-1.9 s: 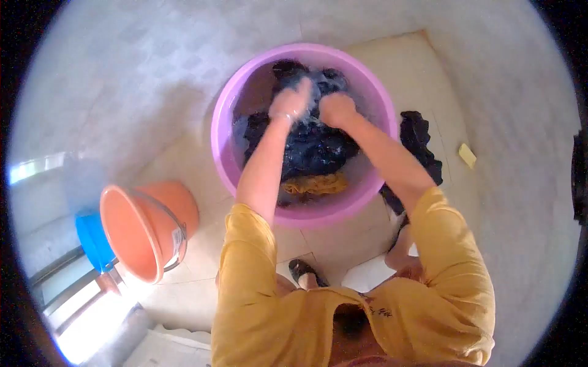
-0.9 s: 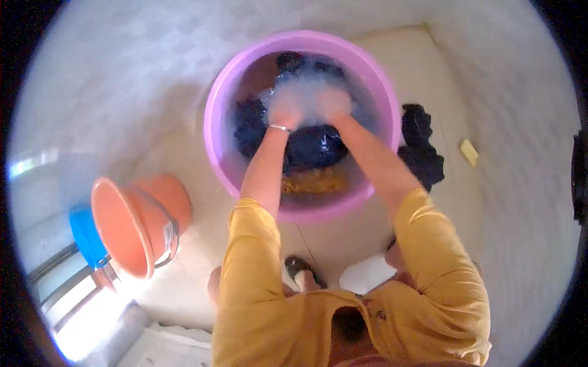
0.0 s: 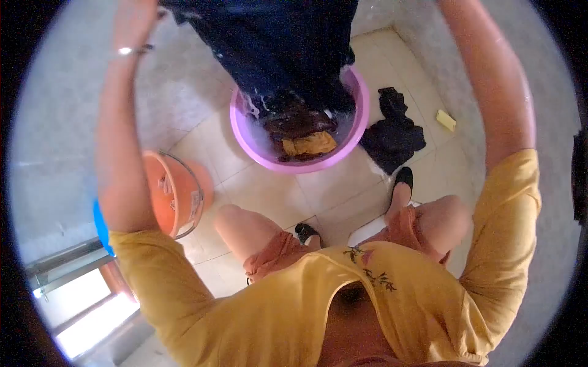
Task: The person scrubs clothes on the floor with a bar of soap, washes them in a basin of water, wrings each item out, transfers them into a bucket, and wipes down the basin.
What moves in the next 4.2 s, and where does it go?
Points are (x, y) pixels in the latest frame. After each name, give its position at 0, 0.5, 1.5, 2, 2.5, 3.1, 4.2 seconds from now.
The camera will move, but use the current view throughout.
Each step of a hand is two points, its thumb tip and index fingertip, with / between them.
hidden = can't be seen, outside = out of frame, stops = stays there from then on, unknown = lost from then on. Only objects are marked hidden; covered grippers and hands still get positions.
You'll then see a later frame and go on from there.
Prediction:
navy shirt with lettering: (303, 73) (287, 37) (298, 86) (284, 38) (194, 83) (273, 140) (337, 88)

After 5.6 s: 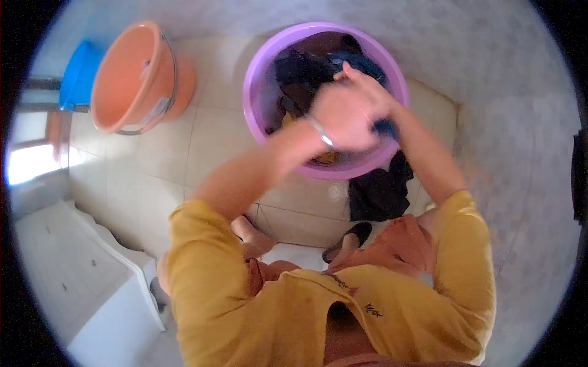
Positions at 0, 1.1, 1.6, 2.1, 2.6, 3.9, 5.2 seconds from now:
navy shirt with lettering: (383, 127) (139, 84) stops
large dark brown garment: (299, 96) (364, 69) (376, 80) (333, 117) (322, 124) (319, 126) (519, 24)
left hand: (369, 128)/(373, 116) (230, 47)/(231, 22) (308, 103)/(309, 84) (330, 92)/(336, 74) (327, 90)/(328, 77) (340, 91)/(351, 80) (359, 98)/(349, 132)

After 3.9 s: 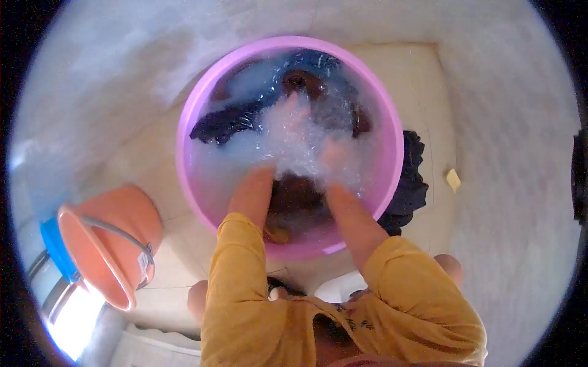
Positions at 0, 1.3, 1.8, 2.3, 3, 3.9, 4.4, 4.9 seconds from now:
left hand: (299, 127)/(304, 106) (346, 339)/(345, 279) unknown

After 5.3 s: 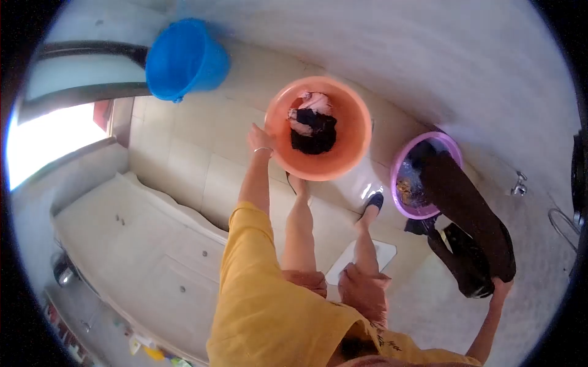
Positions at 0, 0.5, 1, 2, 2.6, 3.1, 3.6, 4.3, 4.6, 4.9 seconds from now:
large dark brown garment: (469, 220) (467, 220) (462, 200) (451, 204) (444, 221) (458, 249) (471, 220) (377, 142) stops
orange bucket: (318, 128) (311, 137) (235, 162) (226, 170) stops
blue bucket: (187, 60) (187, 60) (187, 60) (191, 61) (279, 88) (334, 119) stops
left hand: (270, 132)/(258, 127) (267, 151)/(269, 152) (229, 200)/(228, 198) (213, 82)/(211, 76) (313, 129)/(312, 118) (406, 179)/(407, 155) (378, 169)/(405, 163) (281, 162)/(277, 147) (350, 182)/(347, 165) (347, 162)/(344, 160)
right hand: (495, 276)/(503, 267) (501, 278)/(509, 268) (500, 263)/(509, 247) (485, 259)/(497, 248) (473, 272)/(487, 259) (473, 304)/(497, 281) (486, 337)/(535, 295) (375, 198)/(386, 179) (400, 217)/(405, 212) (394, 210)/(397, 204)

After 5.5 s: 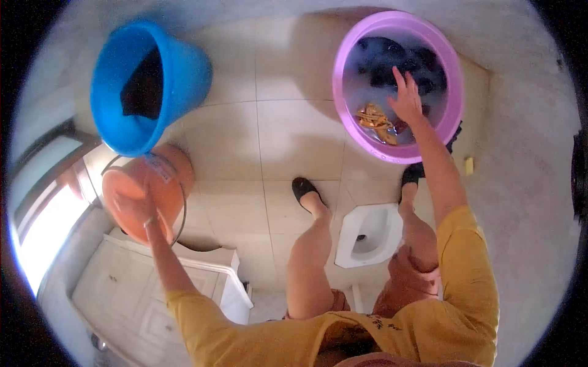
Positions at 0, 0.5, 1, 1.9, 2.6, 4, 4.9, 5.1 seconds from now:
orange bucket: (147, 193) (176, 194) (231, 171) (265, 169) stops
black garment: (404, 75) (422, 62) (488, 87) (390, 75) (446, 100) (448, 107) (427, 132) (422, 116)
left hand: (144, 181)/(118, 191) (190, 215)/(187, 216) (274, 206)/(268, 202) (392, 163)/(375, 135) (422, 85)/(428, 76) (458, 106)/(448, 90) (455, 171)/(455, 168) (448, 154)/(448, 149)
right hand: (386, 97)/(396, 69) (407, 85)/(404, 76) (548, 90)/(551, 76) (400, 93)/(397, 85) (507, 83)/(500, 72) (464, 98)/(460, 93) (425, 141)/(422, 138) (419, 117)/(413, 114)

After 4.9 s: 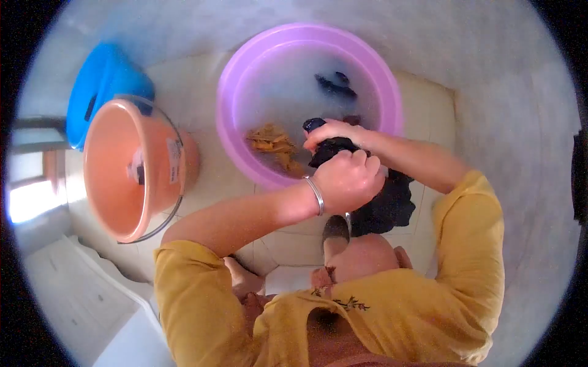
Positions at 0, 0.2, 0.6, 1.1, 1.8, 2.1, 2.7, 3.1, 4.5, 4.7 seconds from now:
black garment: (331, 147) (326, 131) (110, 124) (118, 194) (133, 172) stops
small black cloth: (336, 86) (336, 86) (329, 84) (327, 41) (265, 103) (288, 124) (102, 177) hidden hidden hidden
mustard yellow garment: (273, 146) (273, 146) (273, 146) (273, 146) (273, 146) (295, 106) (294, 115) (294, 102) (285, 84) (290, 93)
left hand: (369, 186)/(367, 180) (358, 166)/(356, 159) (44, 102)/(47, 76) (88, 168)/(77, 164) (257, 81)/(267, 74) (268, 91)/(279, 114) (83, 163)/(96, 161) (110, 156)/(92, 150) (240, 66)/(243, 62) (266, 96)/(267, 90)
right hand: (308, 147)/(310, 147) (306, 122)/(306, 126) (328, 84)/(337, 84) (317, 6)/(322, 17) (286, 128)/(288, 117) (303, 98)/(302, 89) (287, 146)/(281, 138) (317, 105)/(321, 98) (336, 67)/(323, 61) (311, 86)/(306, 75)

